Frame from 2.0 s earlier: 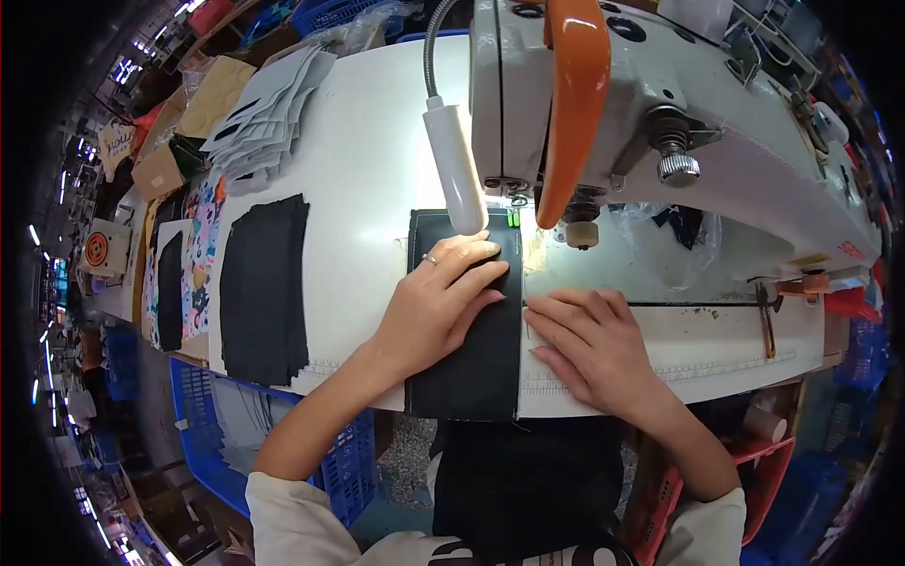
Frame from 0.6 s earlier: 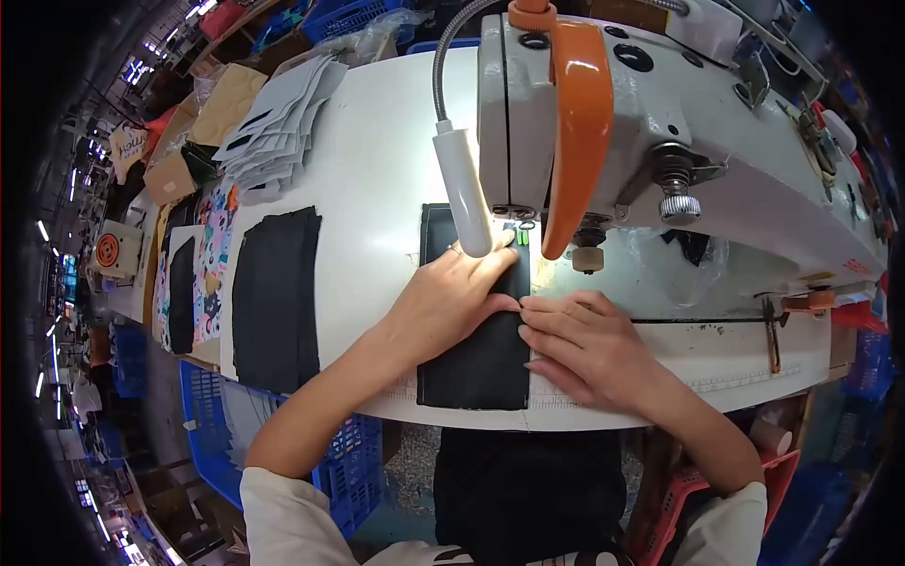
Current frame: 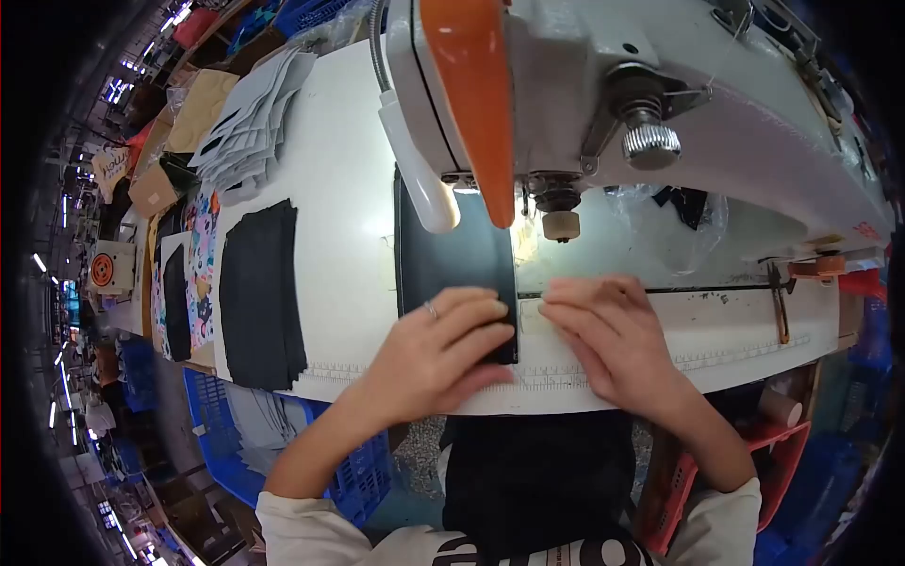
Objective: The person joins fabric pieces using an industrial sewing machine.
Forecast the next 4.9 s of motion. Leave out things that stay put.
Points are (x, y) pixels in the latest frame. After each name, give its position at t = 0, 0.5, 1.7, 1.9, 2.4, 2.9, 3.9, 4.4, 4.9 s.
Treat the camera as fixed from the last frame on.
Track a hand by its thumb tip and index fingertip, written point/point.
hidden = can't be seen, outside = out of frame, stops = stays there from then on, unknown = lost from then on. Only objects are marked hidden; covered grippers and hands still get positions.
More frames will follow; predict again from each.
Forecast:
black and grey layered fabric panel: (455, 269) (459, 267) (424, 125) (426, 113) (422, 163) (295, 154) (475, 25) stops
left hand: (500, 333)/(499, 287) (487, 356)/(496, 319) (461, 211)/(461, 189) (456, 198)/(465, 164) (441, 240)/(447, 214) (232, 228)/(225, 205) (242, 122)/(236, 95) (228, 153)/(219, 143) (224, 159)/(220, 139)
right hand: (563, 324)/(545, 299) (536, 381)/(516, 362) (511, 277)/(507, 236) (513, 281)/(509, 241) (516, 297)/(507, 264) (460, 387)/(443, 366) (453, 399)/(441, 380) (235, 147)/(223, 133) (257, 115)/(252, 114)

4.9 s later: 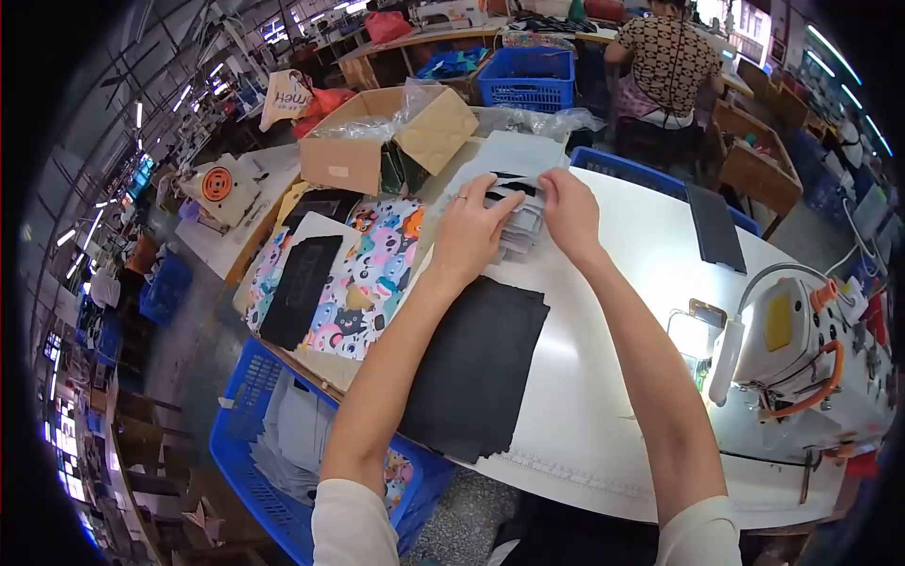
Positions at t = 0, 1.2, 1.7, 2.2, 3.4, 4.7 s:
grey fabric panel with black patch: (518, 164) (585, 440) (631, 449) (631, 449) (631, 449) (629, 463)
long narrow black strip: hidden hidden hidden hidden (695, 462) (671, 462)
left hand: (502, 212)/(512, 191) (633, 487)/(663, 454) (539, 455)/(536, 444) (485, 491)/(470, 485) (710, 443)/(702, 450) (682, 399)/(670, 394)
right hand: (544, 194)/(538, 188) (700, 547)/(708, 538) outside outside (670, 535)/(680, 510) (649, 527)/(662, 491)

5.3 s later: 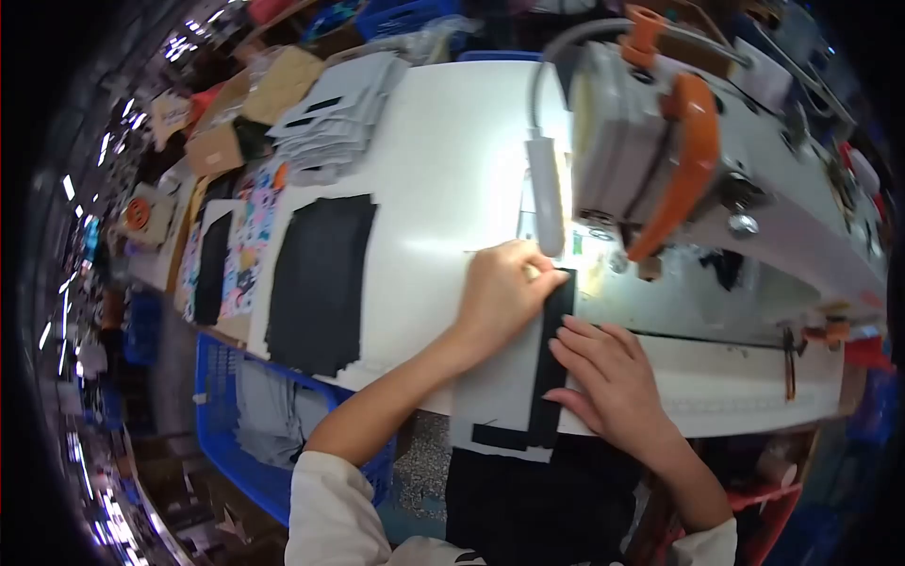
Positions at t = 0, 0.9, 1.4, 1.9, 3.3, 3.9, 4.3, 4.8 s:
grey fabric panel with black patch: (506, 375) (473, 358) hidden hidden hidden hidden hidden hidden
long narrow black strip: (553, 358) (517, 353) hidden hidden hidden hidden hidden hidden
black rectangular fabric panel: (318, 284) (349, 366) (493, 355) (501, 359) (501, 338) (500, 323) (502, 331) (500, 339)
left hand: (539, 272)/(524, 269) (268, 277)/(257, 274) (460, 295)/(440, 298) (471, 289)/(457, 267) (536, 241)/(529, 232) (528, 426)/(524, 417) (509, 429)/(533, 421) (550, 321)/(545, 271)
right hand: (537, 397)/(542, 341) (540, 393)/(541, 345) (550, 395)/(558, 359) (552, 396)/(555, 365) (561, 366)/(566, 334) (561, 343)/(558, 322) (558, 347)/(558, 324) (775, 330)/(795, 312)

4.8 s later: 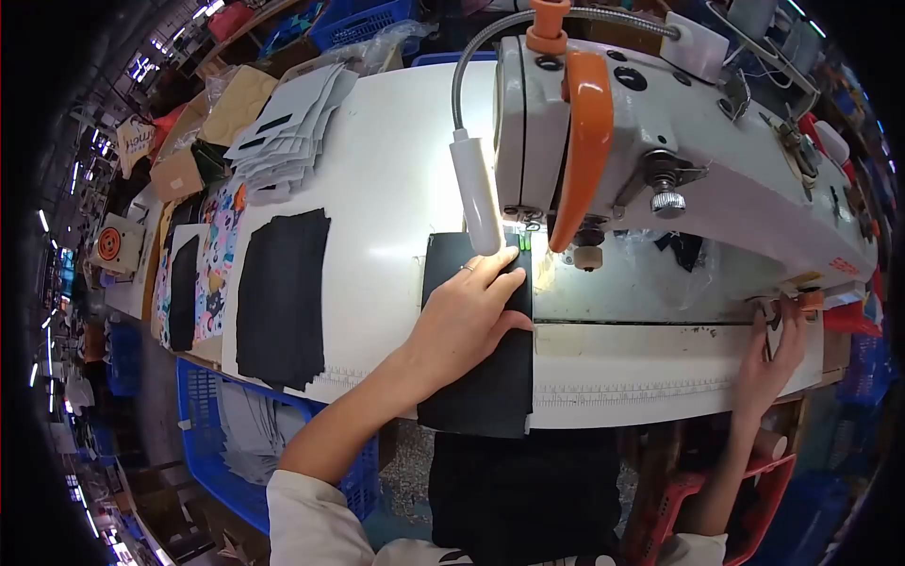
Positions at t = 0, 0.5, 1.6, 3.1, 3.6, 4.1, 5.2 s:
left hand: (526, 318)/(520, 268) (525, 313)/(520, 264) (498, 404)/(524, 378) (507, 399)/(526, 389) (499, 404)/(527, 389) (499, 416)/(523, 394) (506, 368)/(516, 318)
right hand: (757, 321)/(777, 303) (764, 314)/(771, 302) (528, 433)/(528, 410) (531, 432)/(530, 412) (529, 431)/(533, 411) (530, 429)/(530, 416) (537, 422)/(527, 399)

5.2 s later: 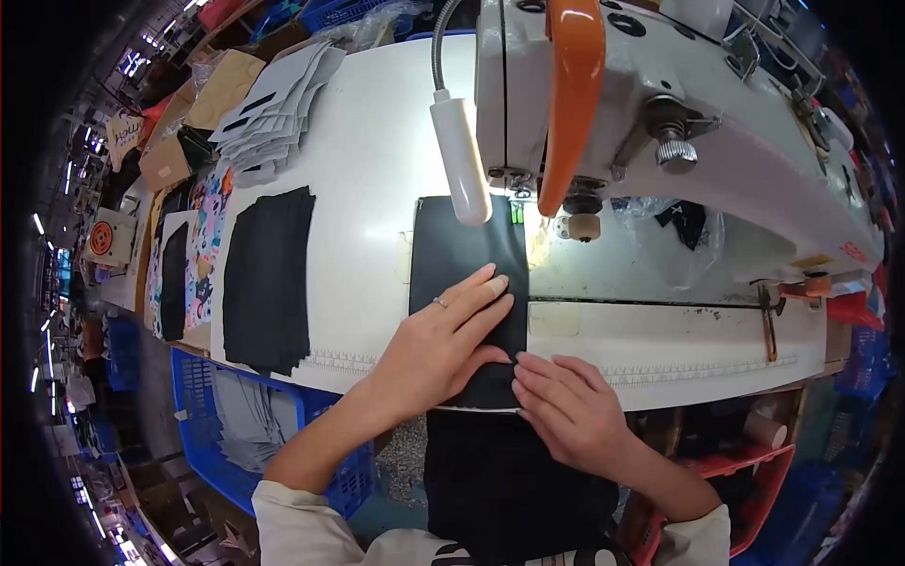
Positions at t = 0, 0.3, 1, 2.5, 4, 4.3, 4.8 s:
black rectangular fabric panel: (468, 303) (472, 294) (464, 214) (471, 207) (471, 209) (469, 206) (468, 198)
left hand: (500, 349)/(509, 294) (503, 350)/(511, 296) (508, 262)/(505, 216) (486, 300)/(511, 276) (497, 297)/(513, 276) (496, 302)/(511, 280) (478, 291)/(512, 263)
right hand: (534, 407)/(523, 382) (536, 405)/(524, 381) (533, 319)/(519, 289) (548, 313)/(535, 287) (537, 319)/(524, 294) (545, 315)/(532, 285) (538, 306)/(526, 270)

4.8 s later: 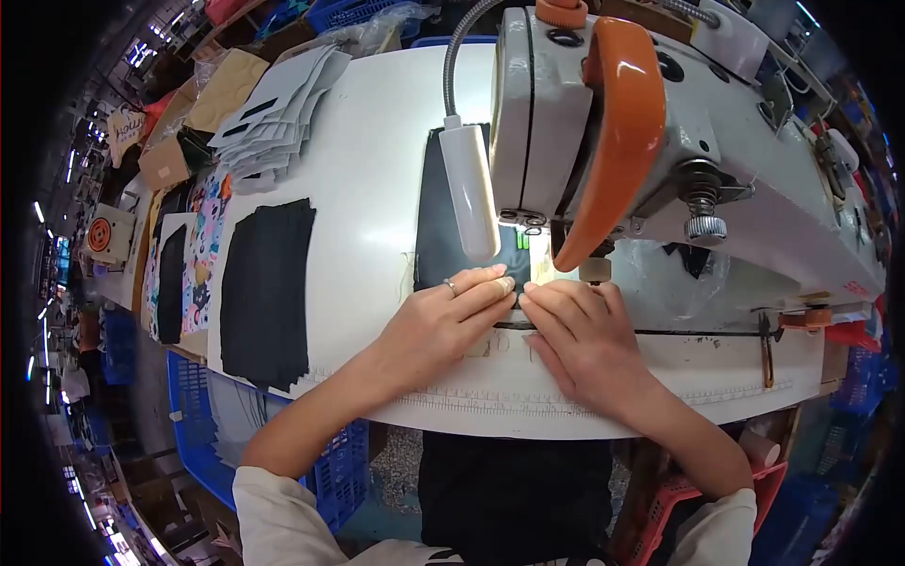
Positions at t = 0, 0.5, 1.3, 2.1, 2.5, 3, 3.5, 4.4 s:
black rectangular fabric panel: (471, 226) (451, 174) (449, 175) (444, 167) (426, 291) (420, 285) (420, 282) (412, 286)
small black fabric label: hidden hidden hidden hidden hidden hidden (679, 247) (517, 288)
left hand: (477, 321)/(513, 295) (476, 277)/(509, 244) (486, 260)/(508, 240) (486, 260)/(506, 244) (467, 327)/(472, 324) (445, 286)/(441, 271) (481, 288)/(485, 277) (511, 284)/(517, 274)
right hand: (537, 339)/(526, 304) (529, 307)/(525, 264) unknown

